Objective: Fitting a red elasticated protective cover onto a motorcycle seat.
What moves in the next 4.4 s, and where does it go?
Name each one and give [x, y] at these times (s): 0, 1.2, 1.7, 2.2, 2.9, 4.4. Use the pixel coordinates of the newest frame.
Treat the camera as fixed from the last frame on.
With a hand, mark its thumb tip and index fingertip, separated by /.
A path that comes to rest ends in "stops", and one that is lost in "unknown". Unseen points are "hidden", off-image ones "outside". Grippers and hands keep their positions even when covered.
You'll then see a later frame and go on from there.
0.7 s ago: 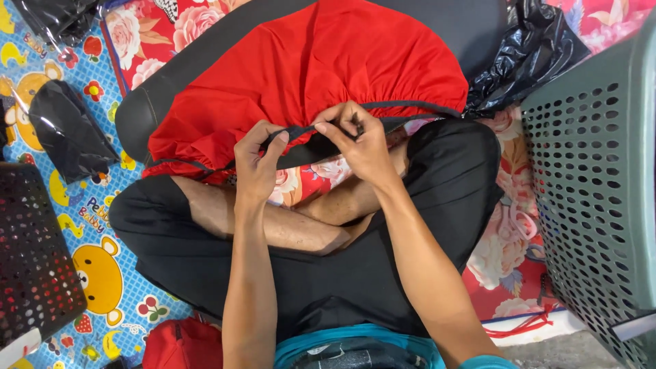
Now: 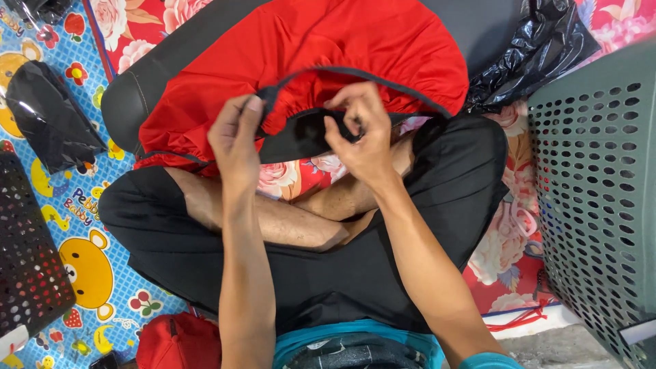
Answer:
red elasticated seat cover: [308, 59] [305, 76] [294, 74] [288, 80] [286, 81] [290, 86]
small black thread snips: [346, 129] [319, 151] [294, 139] [316, 126] [306, 160] [327, 127]
left hand: [258, 100]/[268, 100] [270, 150]/[248, 140] [263, 143]/[254, 139] [261, 147]/[253, 141] [260, 157]/[256, 129] [274, 148]/[279, 163]
right hand: [322, 114]/[351, 135] [310, 146]/[321, 152] [287, 140]/[294, 145] [295, 137]/[313, 134] [281, 144]/[303, 161] [293, 159]/[322, 144]

